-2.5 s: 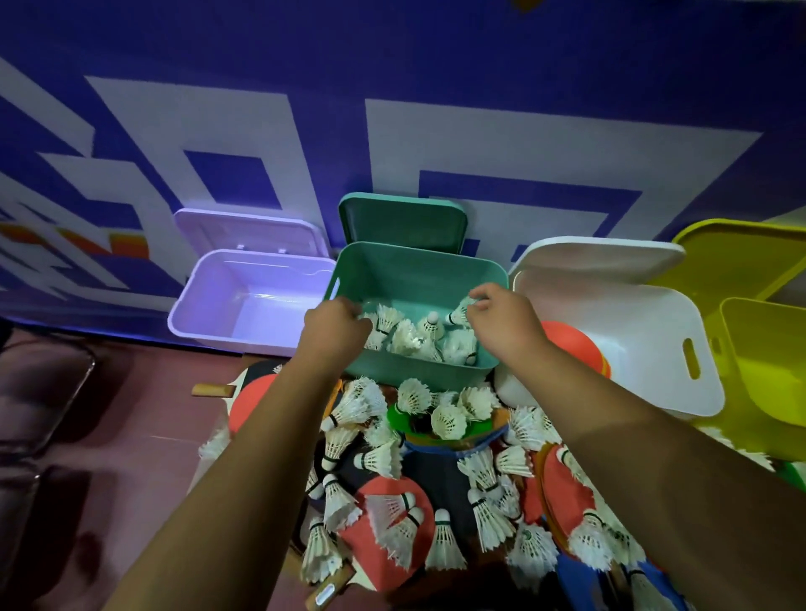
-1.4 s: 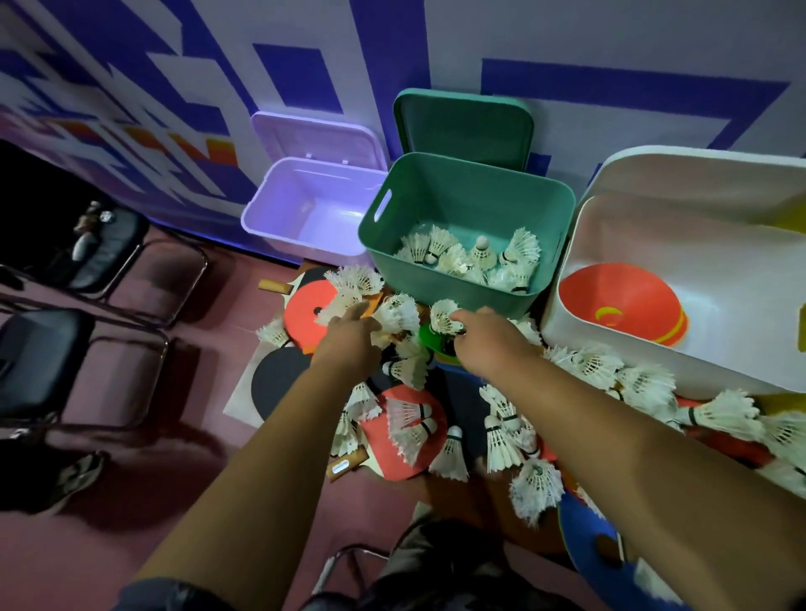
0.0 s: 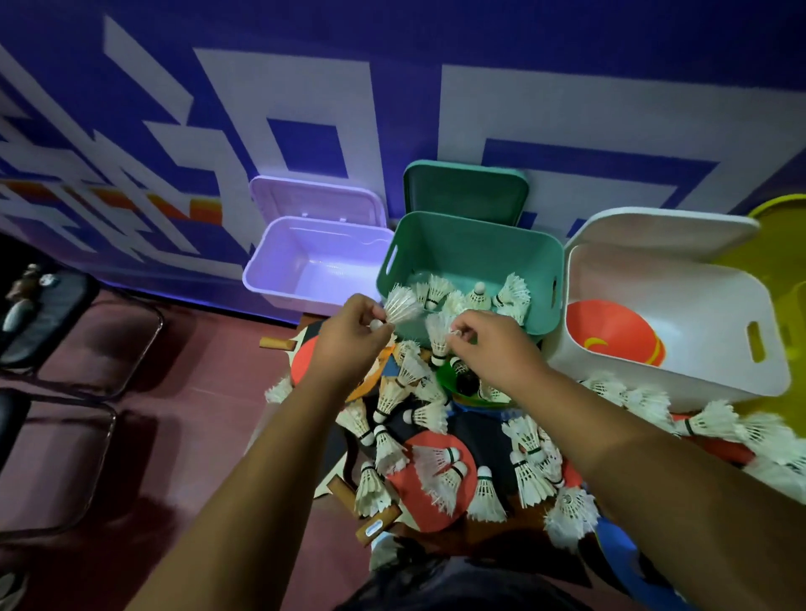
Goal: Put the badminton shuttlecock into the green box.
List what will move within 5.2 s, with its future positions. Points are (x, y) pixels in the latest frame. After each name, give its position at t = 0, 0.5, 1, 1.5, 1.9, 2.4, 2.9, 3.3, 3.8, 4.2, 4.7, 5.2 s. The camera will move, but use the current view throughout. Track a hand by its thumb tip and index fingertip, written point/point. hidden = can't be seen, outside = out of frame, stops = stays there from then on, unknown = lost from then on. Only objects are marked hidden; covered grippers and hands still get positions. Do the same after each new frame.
white shuttlecock: (401, 306) (439, 287) hidden hidden hidden hidden hidden hidden hidden hidden hidden hidden
white shuttlecock: (440, 333) (500, 289) (490, 239) (451, 276) stops
white shuttlecock: hidden hidden (342, 366) (342, 366) (342, 366) (348, 383) (342, 359) (376, 291) (432, 285) (432, 291) stops
white shuttlecock: hidden hidden (361, 360) (361, 360) (361, 360) (361, 366) (369, 338) (404, 313) (528, 279) (505, 312) hidden hidden
left hand: (388, 323)/(381, 321) (416, 277)/(418, 272) (380, 284)/(386, 290) (337, 310)/(338, 321) (334, 371)/(335, 364) (343, 393)/(347, 383) (317, 355)/(327, 348) (357, 278)/(359, 264) (419, 261)/(426, 251) (407, 277)/(412, 273) (363, 321)/(372, 315) (343, 392)/(351, 393)
right hand: (450, 337)/(455, 338) (513, 289)/(514, 291) (494, 244)/(507, 225) (451, 280)/(441, 279) (380, 356)/(369, 354) (384, 399)/(369, 369) (389, 351)/(386, 335) (417, 324)/(419, 325) (541, 289)/(540, 294) (536, 303)/(534, 301) (462, 323)/(457, 326) (415, 382)/(415, 386)

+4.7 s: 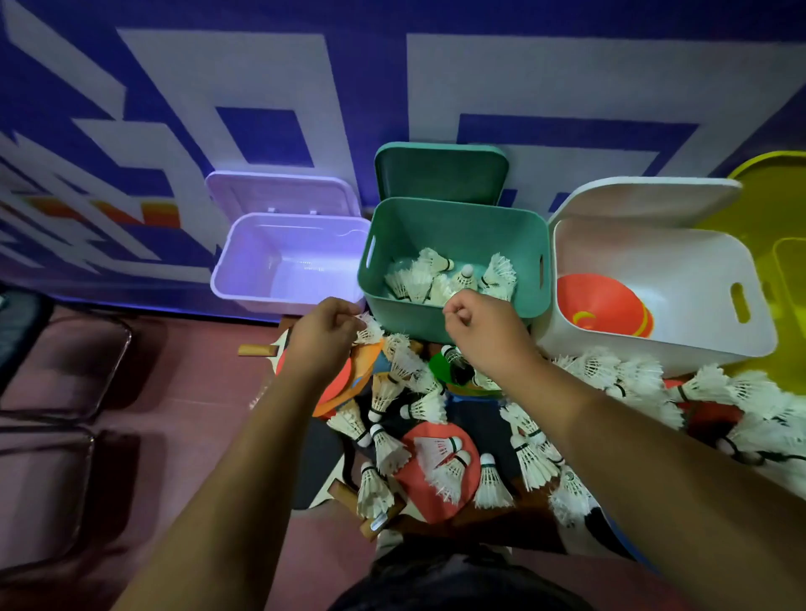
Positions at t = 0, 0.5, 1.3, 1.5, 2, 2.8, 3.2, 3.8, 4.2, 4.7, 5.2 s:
white shuttlecock: (373, 491) (373, 491) (366, 480) (359, 466) (384, 336) (425, 271) hidden hidden hidden hidden hidden
white shuttlecock: (388, 451) (388, 451) (394, 448) (395, 429) (449, 320) (497, 256) (447, 261) stops
pair of white shuttlecocks: (368, 330) (368, 330) (368, 330) (368, 330) (368, 330) (368, 330) (368, 330) (368, 330) (368, 330) (334, 336) (336, 340)
left hand: (348, 323)/(357, 315) (334, 398)/(342, 398) (343, 479)/(352, 478) (335, 473)/(345, 474) (369, 345)/(370, 349) (366, 279)/(372, 286) (350, 279)/(360, 285) (288, 337)/(297, 340) (238, 377)/(237, 374) (261, 398)/(249, 381) (275, 408)/(257, 400)
right hand: (453, 315)/(448, 319) (409, 380)/(409, 385) (404, 431)/(389, 427) (411, 411)/(400, 410) (485, 325)/(472, 315) (526, 260)/(523, 253) (502, 240)/(495, 233) (395, 292)/(380, 293) (359, 339)/(346, 326) (351, 340)/(326, 309) (348, 344)/(326, 317)

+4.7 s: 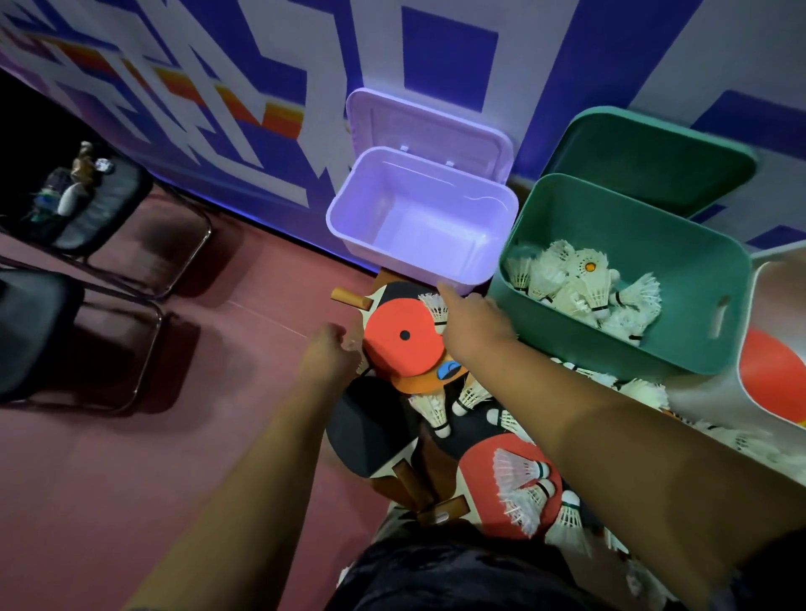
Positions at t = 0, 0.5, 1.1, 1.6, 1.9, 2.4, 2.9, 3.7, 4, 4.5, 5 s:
white shuttlecock: (354, 349) (356, 361) (383, 334) (532, 233) (580, 253) (566, 282) hidden hidden hidden hidden hidden
pair of white shuttlecocks: (436, 310) (433, 312) (449, 308) (605, 272) (684, 279) (656, 299) stops
left hand: (351, 354)/(341, 331) (361, 367)/(344, 353) (370, 336)/(366, 327) (510, 236)/(509, 222) (557, 253)/(562, 230) (538, 274)/(544, 265) (526, 297)/(531, 286) (494, 393)/(491, 386) (450, 419)/(440, 392) (444, 430)/(429, 396) (437, 430)/(437, 412)
right hand: (464, 326)/(443, 282) (456, 327)/(438, 290) (462, 324)/(462, 321) (626, 299)/(630, 299) (722, 307)/(722, 306) (714, 339)/(727, 290) (722, 307)/(722, 282) (653, 399)/(637, 391) (597, 443)/(581, 438) (550, 455)/(529, 413) (548, 433)/(526, 411)

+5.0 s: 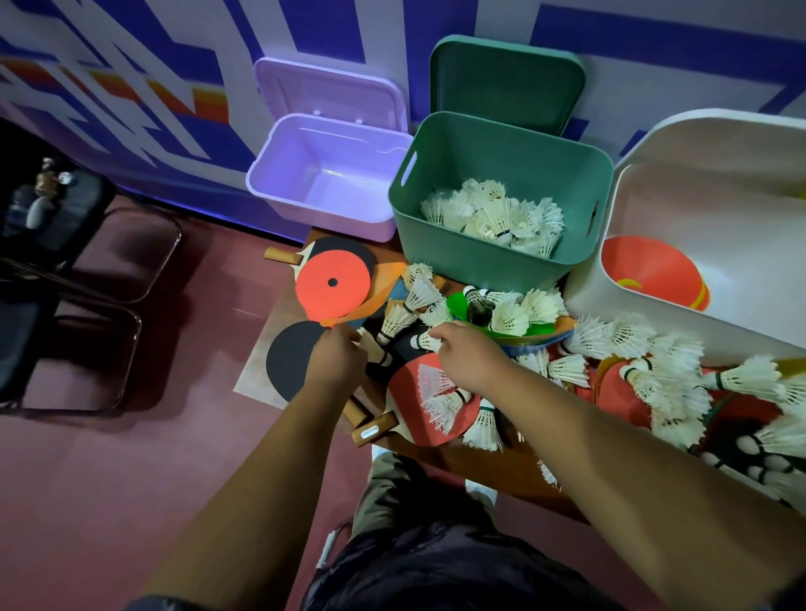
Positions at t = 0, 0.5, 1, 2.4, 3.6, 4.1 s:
white shuttlecock: (371, 346) (394, 299) (433, 176) (458, 212) stops
white shuttlecock: (428, 341) (437, 316) (529, 217) (558, 212) stops
white shuttlecock: (395, 321) (395, 321) (395, 321) (395, 321) (398, 317) (445, 279)
white shuttlecock: (509, 319) (509, 319) (509, 319) (509, 319) (508, 317) (492, 298)
left hand: (353, 352)/(356, 339) (383, 297)/(385, 298) (421, 169)/(426, 168) (409, 288)/(422, 287) (384, 333)/(391, 329) (431, 279)/(433, 272)
right hand: (448, 340)/(433, 328) (458, 302)/(451, 297) (567, 203)/(553, 187) (520, 283)/(507, 283) (512, 342)/(499, 346) (530, 305)/(512, 299)

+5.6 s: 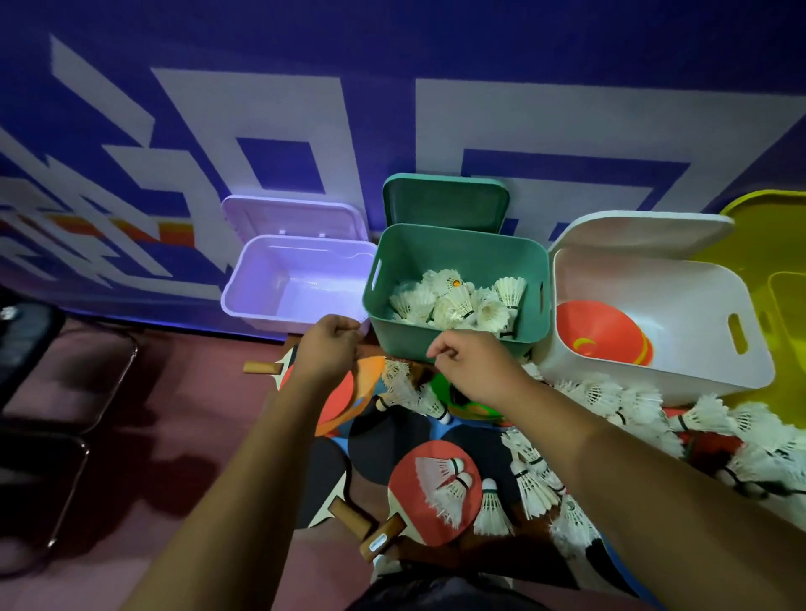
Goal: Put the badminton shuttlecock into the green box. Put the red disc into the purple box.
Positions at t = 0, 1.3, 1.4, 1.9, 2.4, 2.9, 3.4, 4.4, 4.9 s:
red disc with center hole: (327, 394) (309, 384) (310, 384) (310, 383) (364, 371) (436, 376) (442, 381) (361, 398) (345, 402)
left hand: (352, 334)/(356, 333) (280, 387)/(277, 397) (286, 390)/(284, 402) (275, 391)/(281, 387) (325, 371)/(332, 378) (392, 372)/(393, 368) (372, 386)/(381, 390) (286, 416)/(291, 417) (294, 406)/(287, 411)
right hand: (442, 358)/(430, 359) (336, 373)/(345, 372) (331, 375)/(338, 376) (330, 370)/(335, 375) (371, 349)/(376, 353) (455, 355)/(453, 351) (458, 361)/(454, 355) (370, 377)/(369, 368) (348, 381)/(349, 373)

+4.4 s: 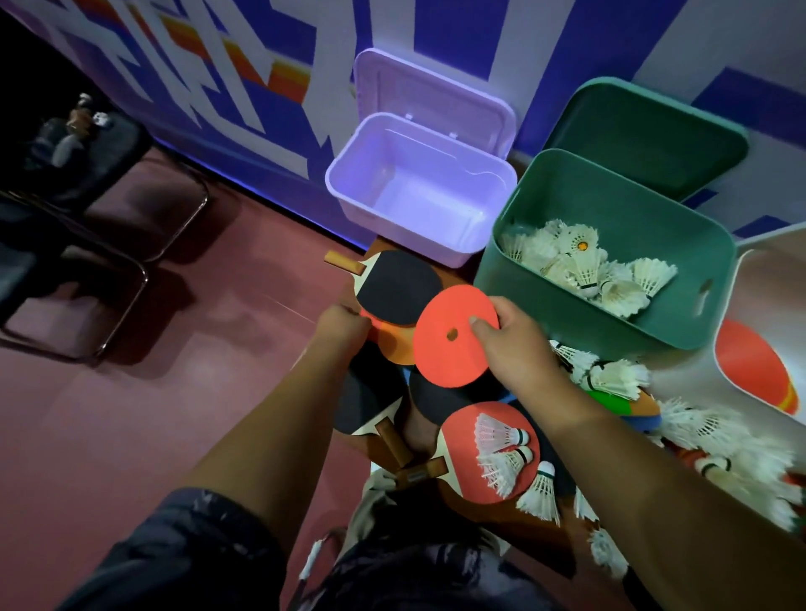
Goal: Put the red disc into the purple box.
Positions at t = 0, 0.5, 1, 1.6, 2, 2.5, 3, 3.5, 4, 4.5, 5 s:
red disc with center hole: (453, 335) (437, 335) (439, 336) (439, 329) (449, 323) (449, 311) (455, 289) (465, 278) (454, 191) (434, 220) (434, 220)
red disc with center hole: (373, 326) (369, 323) (372, 321) (375, 311) (386, 313) (410, 260) (457, 282) (468, 274) (455, 187) (435, 218) (435, 218)
left hand: (361, 322)/(365, 325) (369, 314)/(363, 317) (358, 318)/(361, 307) (349, 302)/(366, 277) (359, 277)/(373, 278) (363, 260)/(382, 229) (420, 281)/(427, 278) (429, 264)/(433, 252) (417, 175)/(414, 158) (390, 231)/(397, 229) (460, 264)/(466, 268)
right hand: (476, 317)/(475, 307) (450, 313)/(450, 304) (454, 315)/(453, 306) (457, 307)/(455, 300) (465, 302)/(462, 292) (477, 269)/(465, 268) (528, 272)/(505, 272) (529, 280)/(521, 264) (522, 234)/(535, 205) (510, 266)/(491, 260) (555, 301)/(535, 293)

